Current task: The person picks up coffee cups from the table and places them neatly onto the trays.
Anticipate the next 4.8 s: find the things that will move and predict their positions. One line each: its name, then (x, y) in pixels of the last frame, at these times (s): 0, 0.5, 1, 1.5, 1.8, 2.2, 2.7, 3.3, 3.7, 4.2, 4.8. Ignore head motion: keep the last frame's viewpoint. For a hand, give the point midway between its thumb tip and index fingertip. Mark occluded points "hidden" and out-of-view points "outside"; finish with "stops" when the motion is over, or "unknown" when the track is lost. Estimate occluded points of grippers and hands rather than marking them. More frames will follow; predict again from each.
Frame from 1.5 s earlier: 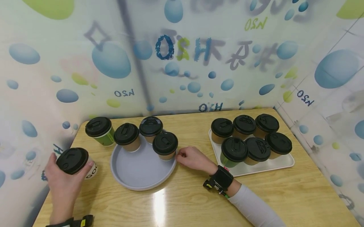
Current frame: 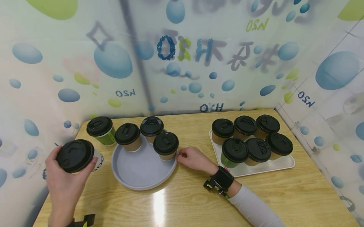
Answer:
white coffee cup with black lid: (80, 158) (96, 156) (118, 158) (140, 163) (147, 163) (150, 164) (151, 165) (155, 162) stops
left hand: (73, 154) (91, 153) (116, 155) (140, 160) (147, 162) (149, 163) (150, 163) (143, 166) (132, 163) (106, 149) (84, 138)

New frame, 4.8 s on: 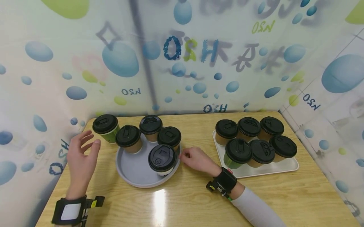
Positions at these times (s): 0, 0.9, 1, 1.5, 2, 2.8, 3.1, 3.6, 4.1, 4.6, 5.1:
green coffee cup with black lid: (107, 128) (107, 128) (108, 127) (107, 127) (102, 126) (82, 119) (84, 118) (90, 126) (109, 146) (126, 162) hidden
left hand: (90, 135) (93, 121) (94, 121) (100, 121) (93, 121) (73, 115) (74, 115) (80, 126) (100, 146) (119, 163) unknown

